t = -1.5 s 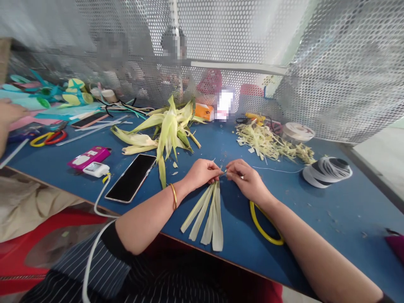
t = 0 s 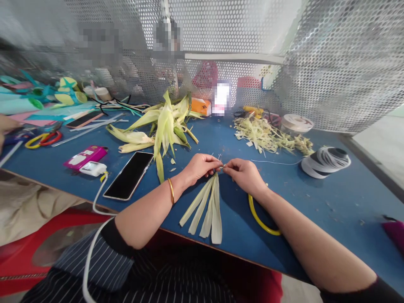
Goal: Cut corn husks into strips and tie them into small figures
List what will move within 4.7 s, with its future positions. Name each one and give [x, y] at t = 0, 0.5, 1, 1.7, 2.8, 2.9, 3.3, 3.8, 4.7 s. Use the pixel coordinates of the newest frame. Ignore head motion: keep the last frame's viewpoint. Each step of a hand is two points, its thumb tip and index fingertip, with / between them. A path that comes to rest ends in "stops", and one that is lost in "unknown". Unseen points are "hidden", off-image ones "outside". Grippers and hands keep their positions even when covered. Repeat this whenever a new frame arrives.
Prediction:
short piece of white string: [223, 166] [223, 166] [221, 166] [220, 167] [220, 166] [220, 166] [220, 167] [213, 164] [217, 165]
left hand: [224, 164]/[222, 167] [222, 163]/[222, 166] [222, 164]/[221, 164] [216, 167]/[220, 167] [215, 164]/[217, 165] [216, 165]/[217, 165] [216, 164]/[215, 164] [209, 162]/[204, 164] [215, 164]/[210, 167]
right hand: [224, 168]/[226, 173] [225, 166]/[225, 171] [224, 170]/[225, 176] [224, 172]/[218, 162] [221, 170]/[217, 168] [221, 170]/[219, 171] [225, 172]/[223, 174] [225, 177]/[227, 179] [219, 171]/[220, 174]

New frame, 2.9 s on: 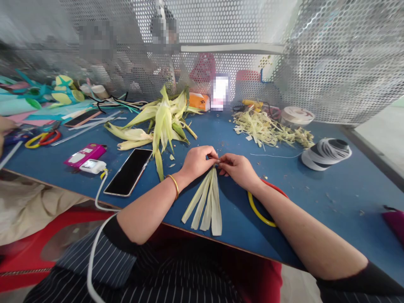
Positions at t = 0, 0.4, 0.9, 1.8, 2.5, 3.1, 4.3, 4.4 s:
bundle of pale corn husk strips: [208, 195] [208, 195] [207, 194] [208, 197] [211, 182] [202, 177] [206, 181] [202, 183]
short piece of white string: [218, 161] [218, 161] [212, 159] [215, 160] [238, 139] [226, 150] [235, 149] [234, 149]
left hand: [215, 159]/[216, 160] [215, 159]/[214, 159] [207, 157]/[203, 159] [213, 159]/[209, 162] [241, 153]/[233, 157] [233, 148]/[226, 154] [230, 150]/[227, 163] [229, 149]/[228, 160]
right hand: [220, 165]/[217, 165] [224, 167]/[222, 168] [223, 171]/[225, 173] [217, 165]/[219, 169] [242, 135]/[241, 151] [228, 159]/[226, 167] [238, 147]/[238, 154] [239, 146]/[240, 153]

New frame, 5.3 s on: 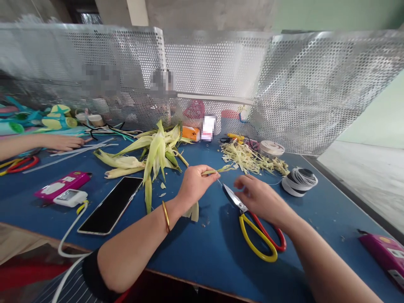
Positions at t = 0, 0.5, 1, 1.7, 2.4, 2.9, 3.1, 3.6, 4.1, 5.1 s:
bundle of pale corn husk strips: [196, 202] [190, 199] [190, 197] [193, 195] [194, 197] [195, 198] [195, 199] [195, 198] [199, 204] [213, 210]
scissors with red and yellow handles: [251, 221] [246, 221] [240, 201] [245, 215] [244, 216] [245, 214] [245, 214] [245, 212] [234, 207] [224, 218]
short piece of white string: [219, 180] hidden hidden [208, 167] [209, 168] [211, 168] [211, 169] [212, 168] [217, 178] hidden
left hand: [220, 175]/[218, 177] [211, 167]/[210, 169] [209, 165]/[207, 168] [208, 164]/[207, 166] [208, 168]/[211, 168] [210, 169]/[211, 172] [210, 170]/[211, 174] [210, 168]/[209, 174] [220, 171]/[215, 176] [212, 173]/[216, 177]
right hand: [236, 196]/[235, 193] [258, 223]/[248, 209] [247, 193]/[233, 191] [249, 185]/[227, 203] [247, 188]/[223, 203] [247, 187]/[224, 202] [247, 187]/[224, 202] [243, 188]/[224, 200] [237, 203]/[236, 197] [253, 158]/[251, 157]

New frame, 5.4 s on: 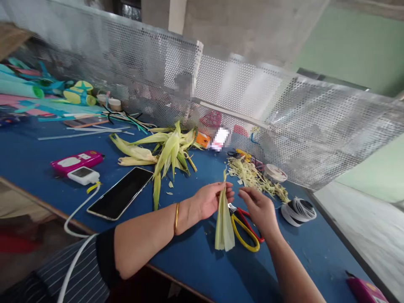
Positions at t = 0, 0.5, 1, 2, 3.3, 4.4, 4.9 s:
bundle of pale corn husk strips: [223, 219] [228, 209] [232, 212] [240, 212] [213, 188] [222, 198] [226, 202]
left hand: [225, 184]/[230, 185] [223, 175]/[224, 178] [224, 179]/[226, 181] [234, 197]/[235, 202] [224, 179]/[227, 184] [228, 187]/[233, 190] [240, 207]/[239, 210]
right hand: [239, 193]/[236, 195] [225, 208]/[232, 219] [232, 203]/[236, 212] [245, 195]/[241, 200] [236, 207]/[241, 217] [226, 216]/[224, 220] [234, 194]/[236, 204]

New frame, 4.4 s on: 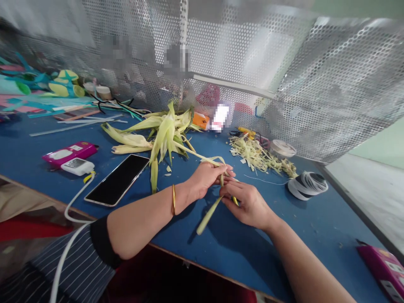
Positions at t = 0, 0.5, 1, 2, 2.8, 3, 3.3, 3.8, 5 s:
bundle of pale corn husk strips: [220, 178] [225, 181] [228, 188] [217, 177] [233, 178] [234, 179] [236, 183] [230, 180] [236, 181]
left hand: [227, 166]/[232, 169] [241, 185]/[239, 189] [240, 189]/[241, 193] [223, 168]/[226, 166] [234, 177]/[240, 178] [234, 176]/[239, 177] [241, 183]/[244, 185] [231, 175]/[235, 178] [242, 187]/[236, 187]
right hand: [225, 195]/[223, 199] [233, 173]/[236, 183] [237, 173]/[241, 182] [220, 197]/[216, 194] [241, 171]/[240, 178] [236, 171]/[239, 182] [234, 173]/[240, 184] [238, 183]/[232, 178] [240, 177]/[247, 188]

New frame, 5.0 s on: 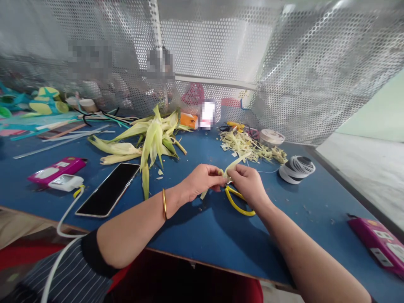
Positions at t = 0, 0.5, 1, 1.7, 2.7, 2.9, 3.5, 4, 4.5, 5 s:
bundle of pale corn husk strips: [225, 175] [225, 177] [234, 171] [241, 171] [230, 181] [228, 179] stops
left hand: [231, 180]/[226, 181] [222, 169]/[222, 173] [225, 173]/[225, 174] [227, 173]/[229, 172] [225, 172]/[221, 169] [224, 170]/[220, 167] [223, 174]/[222, 172] [223, 176]/[223, 175] [223, 173]/[221, 172] [223, 172]/[221, 171]
right hand: [229, 171]/[237, 181] [229, 176]/[221, 169] [231, 167]/[228, 170] [234, 162]/[232, 169] [240, 157]/[237, 163] [235, 164]/[234, 166] [242, 156]/[236, 158] [257, 147]/[247, 156] [236, 162]/[235, 167] [228, 167]/[227, 170]

